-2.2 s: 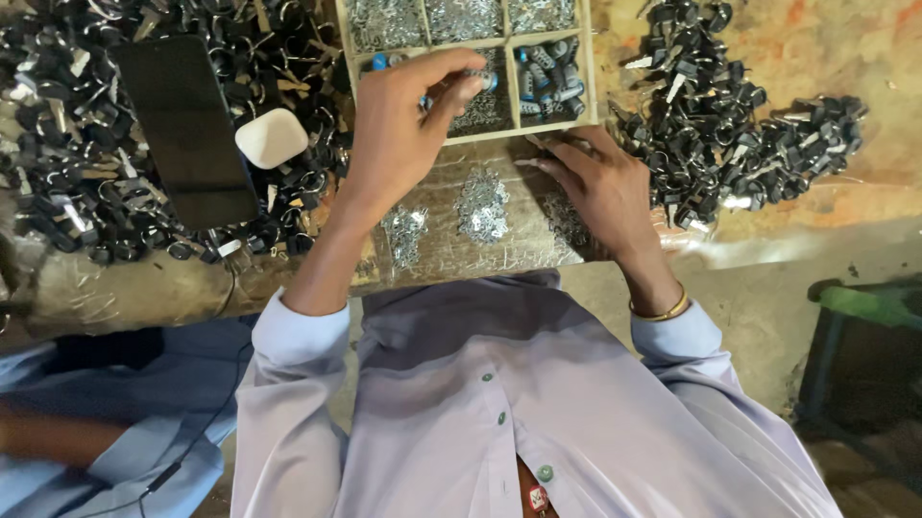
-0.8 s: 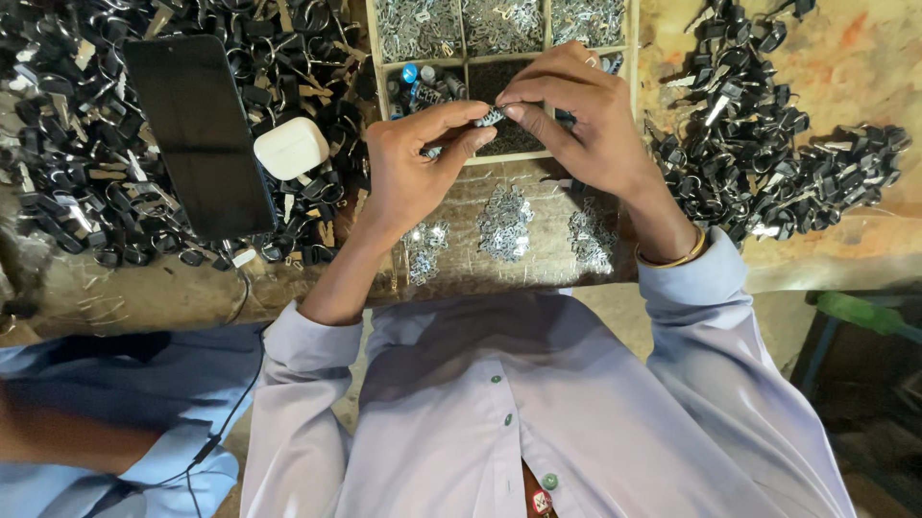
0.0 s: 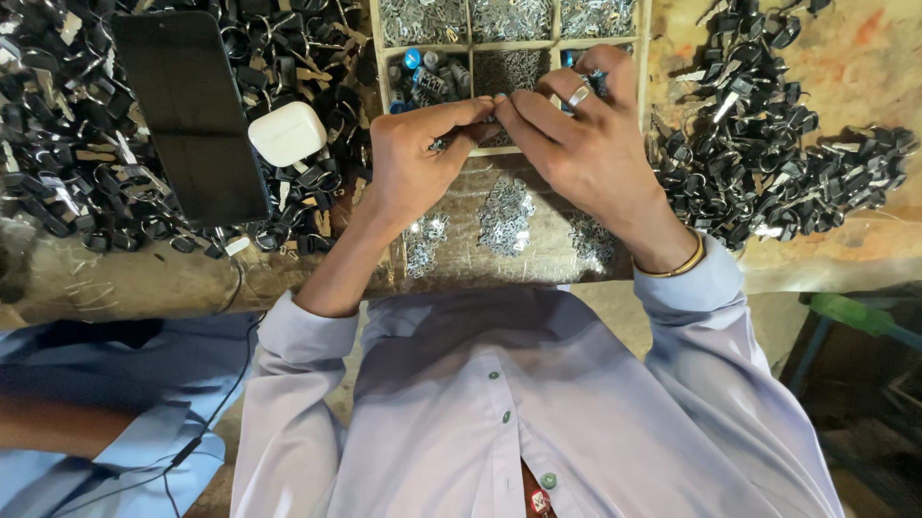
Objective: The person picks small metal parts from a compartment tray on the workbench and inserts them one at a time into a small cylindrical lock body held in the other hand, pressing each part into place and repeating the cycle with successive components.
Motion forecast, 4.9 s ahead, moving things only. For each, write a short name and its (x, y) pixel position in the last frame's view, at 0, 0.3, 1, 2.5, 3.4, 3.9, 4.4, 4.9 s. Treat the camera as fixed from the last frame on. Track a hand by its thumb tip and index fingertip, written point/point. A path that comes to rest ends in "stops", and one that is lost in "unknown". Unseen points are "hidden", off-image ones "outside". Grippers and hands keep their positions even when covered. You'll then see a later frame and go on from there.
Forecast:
right hand: (531, 127)/(515, 104) (522, 112)/(518, 108) (530, 125)/(515, 105) (520, 109)/(522, 98) (501, 110)/(502, 93) (511, 101)/(513, 90) (516, 114)/(510, 98) (499, 108)/(498, 89)

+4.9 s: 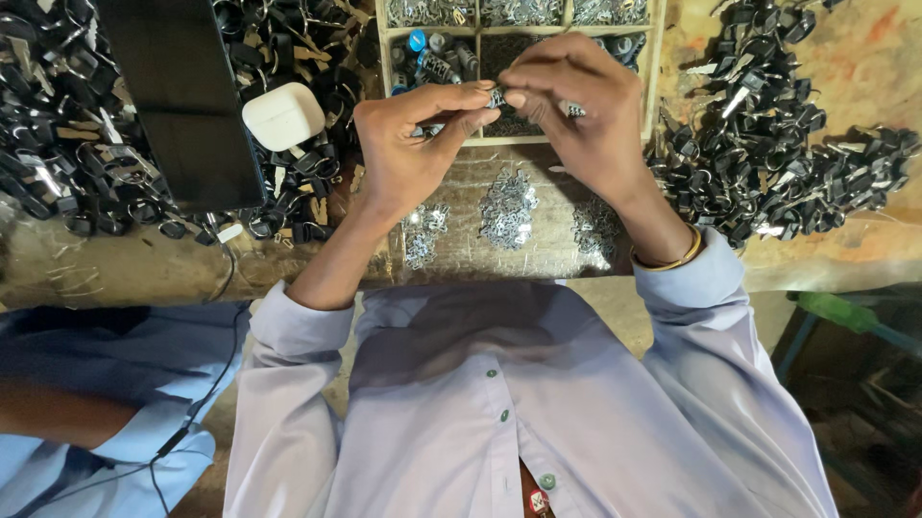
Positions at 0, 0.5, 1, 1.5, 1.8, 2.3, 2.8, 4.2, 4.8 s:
blue-capped lock cylinder: (496, 96) (502, 96) (495, 85) (479, 130) (481, 261) (485, 281) stops
left hand: (486, 108)/(483, 89) (489, 112)/(485, 93) (483, 101)/(476, 84) (465, 136)/(458, 126) (471, 270)/(460, 255) (480, 292)/(474, 276) stops
right hand: (508, 97)/(509, 76) (522, 82)/(518, 79) (594, 82)/(590, 56) (581, 221)/(592, 208) (549, 292)/(565, 257) (537, 304)/(540, 300) (503, 281)/(511, 271) (528, 293)/(523, 288) (508, 284)/(507, 278)

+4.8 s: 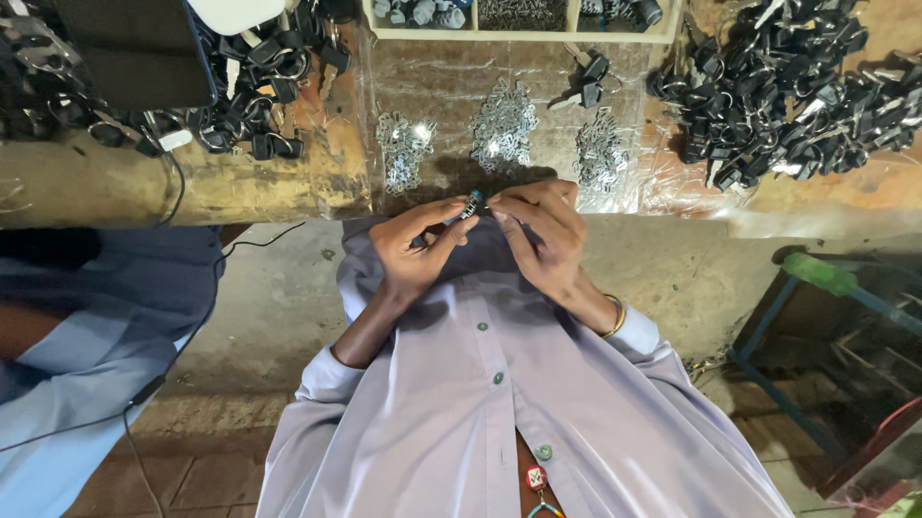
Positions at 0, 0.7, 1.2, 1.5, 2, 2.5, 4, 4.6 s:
blue-capped lock cylinder: (471, 204) (472, 210) (469, 209) (466, 207) (465, 206) (444, 208) (422, 209) (456, 209)
left hand: (465, 221)/(458, 202) (470, 225)/(457, 209) (463, 224)/(451, 209) (460, 224)/(452, 208) (458, 224)/(451, 205) (436, 224)/(431, 206) (418, 226)/(408, 209) (452, 225)/(445, 206)
right hand: (500, 214)/(500, 204) (510, 209)/(516, 192) (516, 229)/(517, 223) (516, 211)/(513, 200) (489, 218)/(480, 198) (465, 218)/(457, 201) (442, 224)/(451, 182) (479, 221)/(469, 204)

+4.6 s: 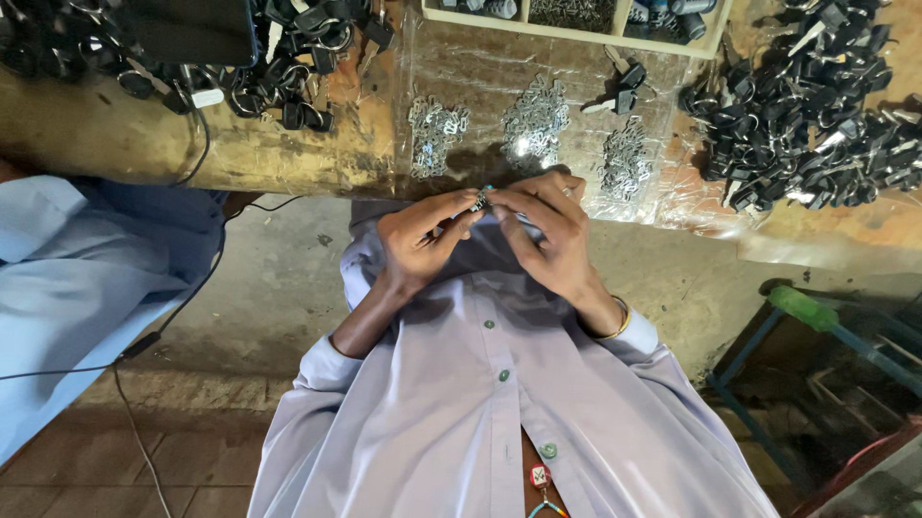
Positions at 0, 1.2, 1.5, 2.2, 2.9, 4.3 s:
blue-capped lock cylinder: (480, 200) (477, 197) (480, 197) (500, 228) (498, 208) hidden
bunch of black-headed keys: (622, 86) (622, 86) (622, 86) (622, 86) (566, 198) hidden
left hand: (474, 215)/(470, 195) (467, 215)/(463, 195) (471, 211)/(467, 195) (489, 242)/(500, 229) (496, 213)/(499, 192) (521, 96)/(520, 68)
right hand: (503, 214)/(497, 196) (524, 223)/(524, 197) (505, 232)/(505, 224) (494, 257)/(516, 233) (557, 210)/(559, 190) (789, 120)/(809, 106)

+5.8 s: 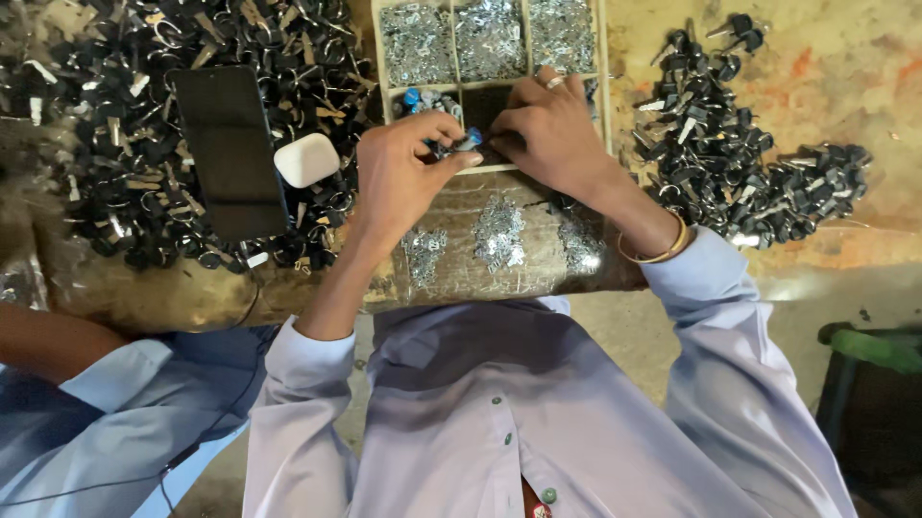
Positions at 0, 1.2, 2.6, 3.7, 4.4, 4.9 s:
blue-capped lock cylinder: (464, 142) (474, 118) (469, 128) (472, 129) (472, 135) (478, 129)
left hand: (478, 153)/(460, 129) (473, 133)/(469, 110) (473, 137)/(464, 118) (474, 138)/(465, 121) stops
right hand: (496, 141)/(500, 127) (494, 125)/(494, 108) (483, 127)/(477, 113) (483, 126)/(477, 115) (485, 137)/(479, 126) (487, 122)/(490, 115)

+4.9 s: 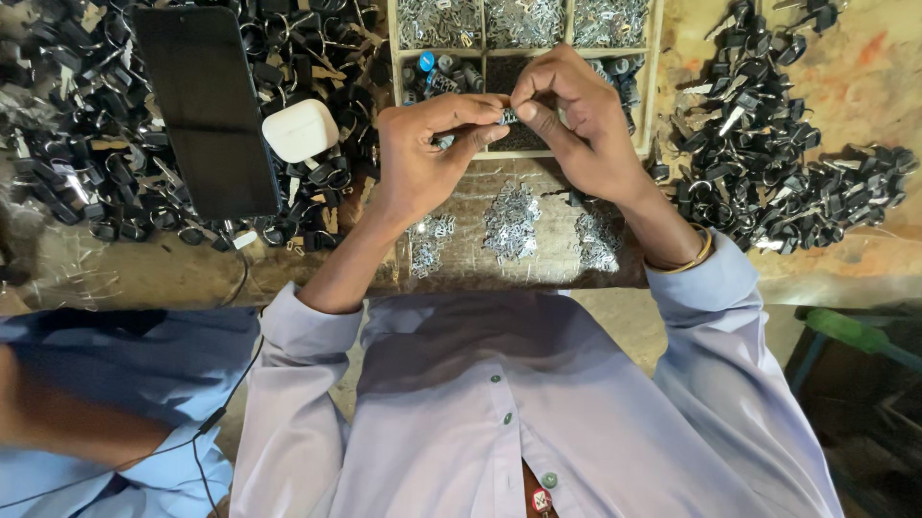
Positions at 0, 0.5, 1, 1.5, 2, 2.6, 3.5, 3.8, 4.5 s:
blue-capped lock cylinder: (506, 115) (508, 106) (508, 109) (504, 112) (508, 109) (508, 111) (501, 111) (504, 105) (498, 133)
left hand: (495, 129)/(497, 112) (491, 117)/(491, 104) (496, 118)/(491, 105) (492, 119)/(489, 107) (493, 119)/(490, 109) (494, 124)/(491, 112) (489, 123)/(487, 108) (487, 114)/(485, 104) (477, 143)/(472, 130)
right hand: (518, 109)/(522, 101) (535, 100)/(528, 88) (519, 94)/(529, 92) (511, 104)/(519, 94) (530, 89)/(525, 76) (528, 102)/(544, 47) (515, 105)/(528, 67) (565, 84)/(532, 62) (580, 229)/(592, 213)

